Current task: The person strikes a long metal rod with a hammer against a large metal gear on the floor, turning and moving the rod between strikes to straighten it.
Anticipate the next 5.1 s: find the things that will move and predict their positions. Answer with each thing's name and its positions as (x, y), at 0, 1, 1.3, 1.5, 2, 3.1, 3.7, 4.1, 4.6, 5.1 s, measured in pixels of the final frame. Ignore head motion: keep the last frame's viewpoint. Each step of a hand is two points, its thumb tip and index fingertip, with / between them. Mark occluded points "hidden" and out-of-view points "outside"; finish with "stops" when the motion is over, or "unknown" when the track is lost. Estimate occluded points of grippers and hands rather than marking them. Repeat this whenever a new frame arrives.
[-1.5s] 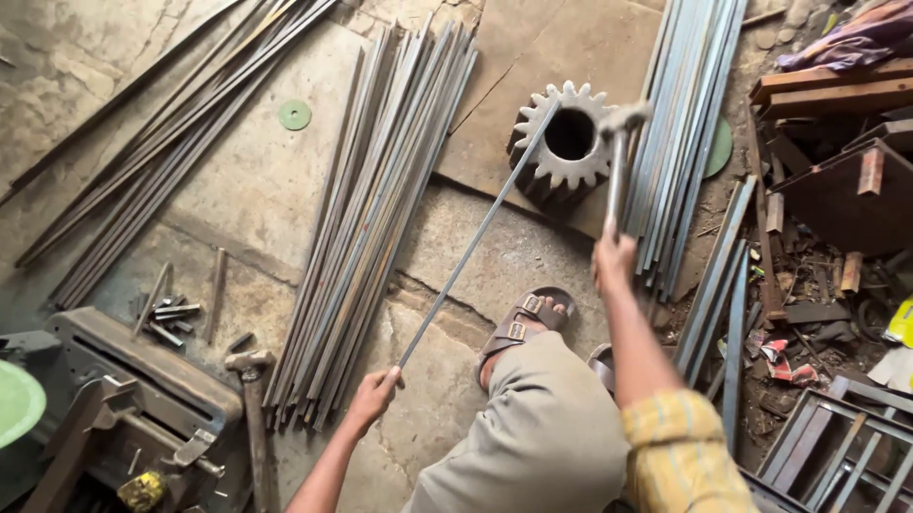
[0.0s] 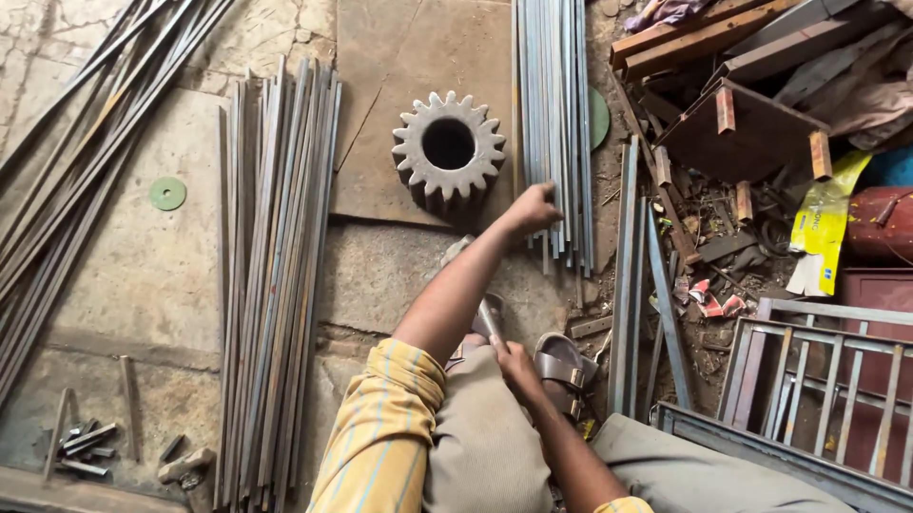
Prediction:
metal-handled hammer: (489, 322) (545, 292) (529, 280) (516, 263) (504, 271) (513, 271) (516, 272) (519, 267) (551, 236) (802, 164)
left hand: (559, 217)/(563, 193) (549, 265)/(552, 232) (545, 208)/(543, 180) (496, 179)/(491, 157) (365, 222)/(341, 213) (314, 318)/(283, 296) (331, 317)/(294, 292) (337, 311)/(297, 290) (366, 338)/(317, 300) (363, 398)/(310, 358)
right hand: (494, 337)/(496, 361) (538, 300)/(524, 324) (527, 303)/(518, 329) (531, 314)/(512, 319) (528, 332)/(520, 337) (550, 289)/(549, 276) (547, 291)/(548, 278) (547, 286)/(548, 274) (574, 264)/(568, 263) (795, 231)/(807, 195)

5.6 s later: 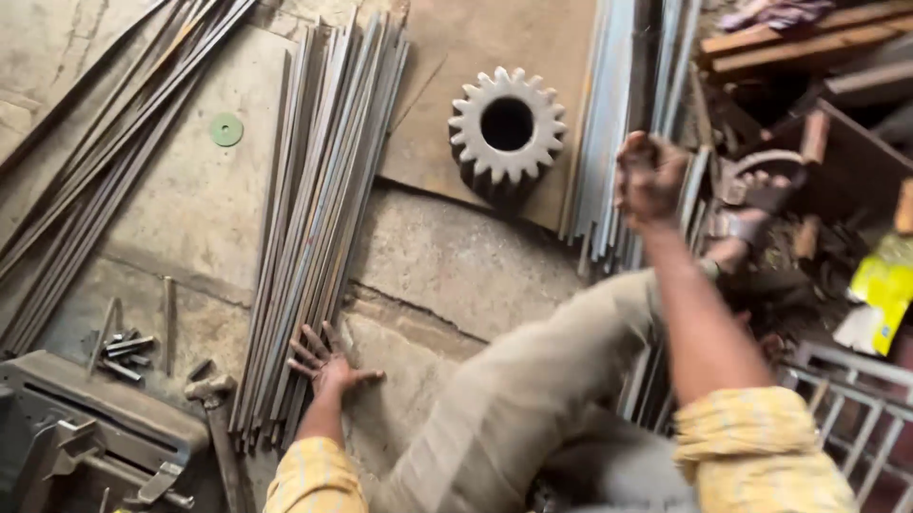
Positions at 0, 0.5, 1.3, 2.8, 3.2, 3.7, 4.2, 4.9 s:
metal-handled hammer: (642, 86) (549, 132) (538, 159) (540, 130) (545, 146) (543, 168) (564, 136) (534, 92)
long square steel rod: hidden hidden (323, 211) (565, 84) (608, 60) (508, 107) (479, 106) (477, 122)
left hand: (380, 371)/(318, 316) (378, 361)/(316, 308) (308, 344)/(280, 332) (561, 138)/(610, 123) (605, 88)/(659, 100) (512, 149)/(505, 148) (434, 222)/(427, 210) (427, 245)/(428, 238)
right hand: (635, 131)/(623, 152) (557, 168)/(563, 195) (537, 203)/(547, 227) (548, 228)/(547, 236) (540, 235)/(557, 219) (548, 219)/(543, 246) (578, 218)/(563, 236) (545, 158)/(543, 189)

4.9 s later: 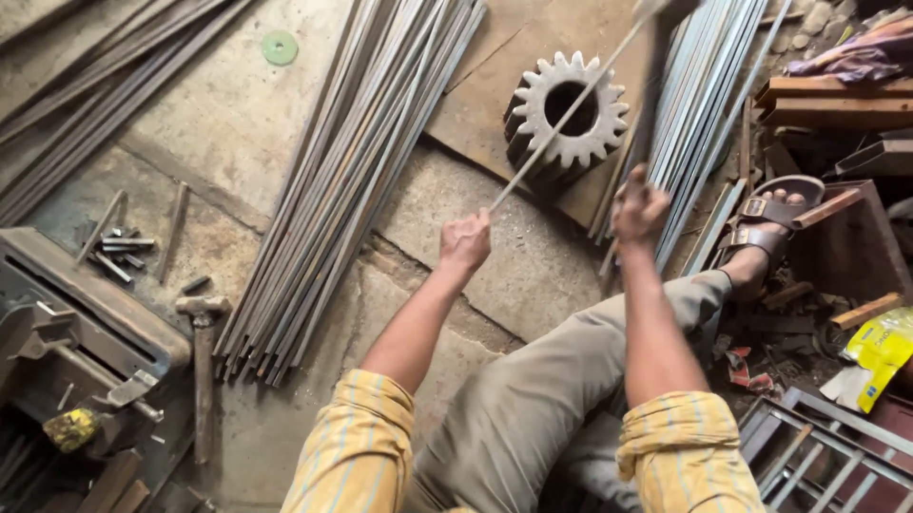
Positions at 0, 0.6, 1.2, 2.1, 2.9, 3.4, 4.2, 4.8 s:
metal-handled hammer: (649, 100) (617, 161) (608, 217) (644, 151) (660, 97) (617, 172) (618, 161) (632, 174)
long square steel rod: (565, 115) (540, 129) (671, 103) (561, 113) (465, 230) (520, 165) (711, 126) (568, 154)
left hand: (478, 225)/(481, 218) (474, 262)/(472, 248) (664, 95)/(699, 111) (493, 207)/(489, 228) (424, 285)/(419, 288) (491, 225)/(493, 214) (713, 176)/(762, 202) (547, 239)/(550, 258)
right hand: (641, 168)/(623, 199) (616, 213)/(603, 252) (609, 224)/(599, 265) (649, 216)/(623, 248) (643, 159)/(623, 189) (614, 223)/(605, 257) (620, 230)/(614, 252) (638, 223)/(620, 257)

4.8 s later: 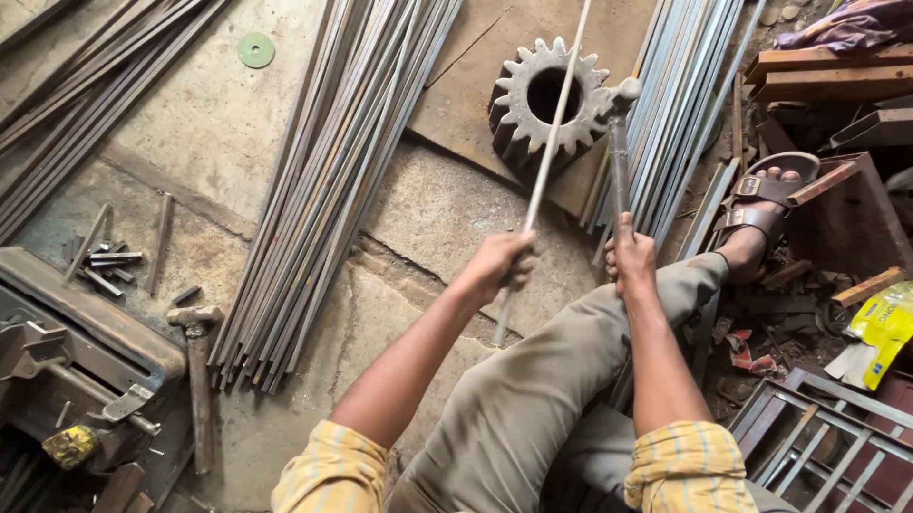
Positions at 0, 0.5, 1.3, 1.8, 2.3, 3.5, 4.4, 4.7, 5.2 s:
metal-handled hammer: (619, 160) (624, 108) (626, 218) (620, 208) (623, 168) (627, 65) (606, 174) (607, 165) (625, 128)
long square steel rod: (551, 143) (546, 120) (689, 114) (702, 99) (573, 85) (500, 182) (560, 37) (541, 99) (734, 69)
left hand: (534, 230)/(538, 249) (497, 241)/(504, 255) (681, 98)/(714, 120) (683, 83)/(729, 101) (525, 182)/(526, 201) (421, 295)/(429, 321) (507, 78)/(530, 105) (505, 177)/(510, 185) (725, 124)/(777, 127)
right hand: (627, 210)/(610, 244) (616, 174)/(609, 203) (620, 226)/(618, 244) (615, 221)/(615, 249) (628, 219)/(612, 250) (626, 126)/(614, 167) (600, 219)/(597, 247) (601, 216)/(596, 246) (602, 223)/(605, 237)

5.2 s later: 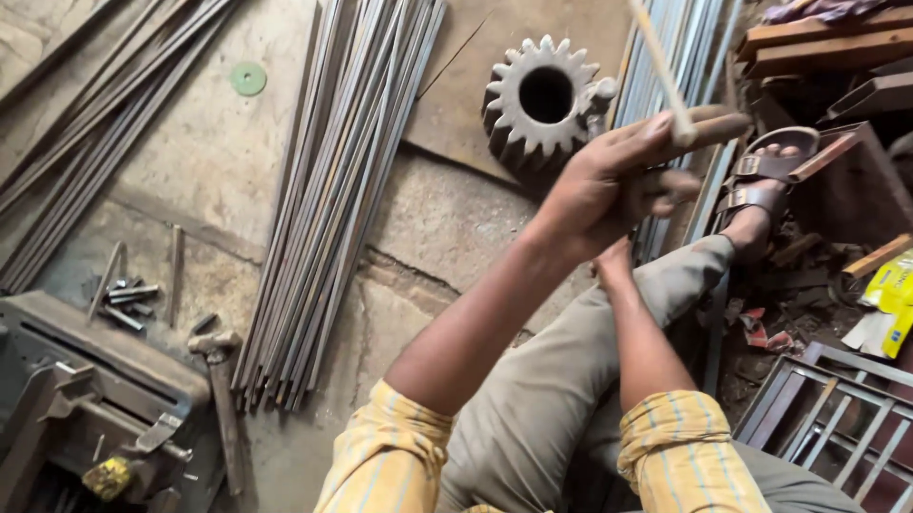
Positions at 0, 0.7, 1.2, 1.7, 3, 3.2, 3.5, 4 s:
metal-handled hammer: (596, 125) (591, 126) (607, 157) (587, 144) (589, 164) (587, 158) (600, 174) (620, 112)
long square steel rod: (659, 64) (658, 69) (532, 160) (528, 178) (695, 104) (682, 110) (547, 150) (533, 160)
left hand: (655, 113)/(707, 111) (654, 97)/(688, 125) (506, 239)/(515, 251) (488, 287)/(496, 295) (709, 153)/(747, 199) (685, 151)/(717, 188) (533, 225)/(527, 247) (504, 259)/(499, 269)
right hand: (585, 217)/(590, 231) (591, 213)/(594, 232) (618, 207)/(604, 239) (596, 192)/(606, 223) (669, 234)/(656, 237) (667, 225)/(653, 229) (614, 224)/(601, 255) (613, 180)/(605, 202)

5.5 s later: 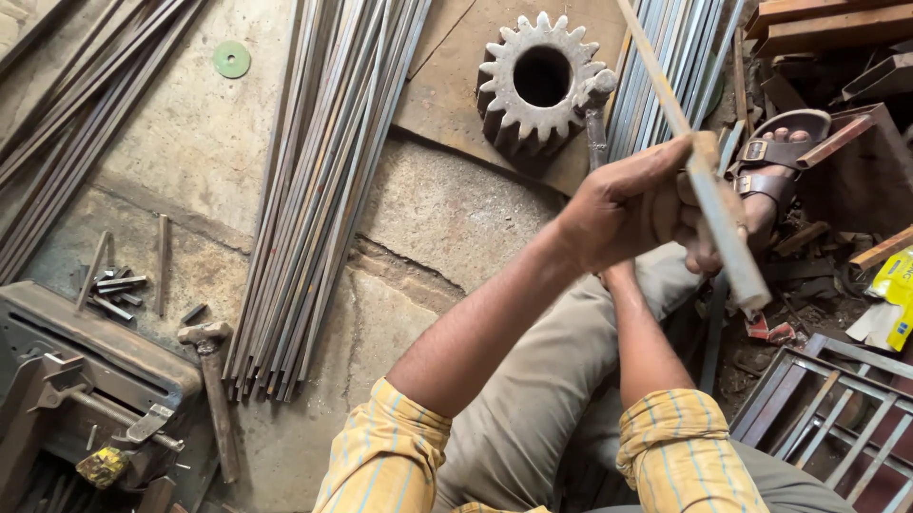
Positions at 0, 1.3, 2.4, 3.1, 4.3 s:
metal-handled hammer: (596, 140) (594, 140) (592, 139) (592, 139) (667, 75)
long square steel rod: (682, 128) (513, 165) (681, 122) (570, 135) (506, 196)
left hand: (668, 137)/(721, 162) (490, 235)/(498, 246) (673, 131)/(705, 183) (565, 158)/(590, 171) (431, 343)/(434, 354)
right hand: (598, 208)/(598, 223) (589, 201)/(597, 212) (579, 217)/(582, 232) (596, 208)/(589, 232) (662, 140)/(637, 164)

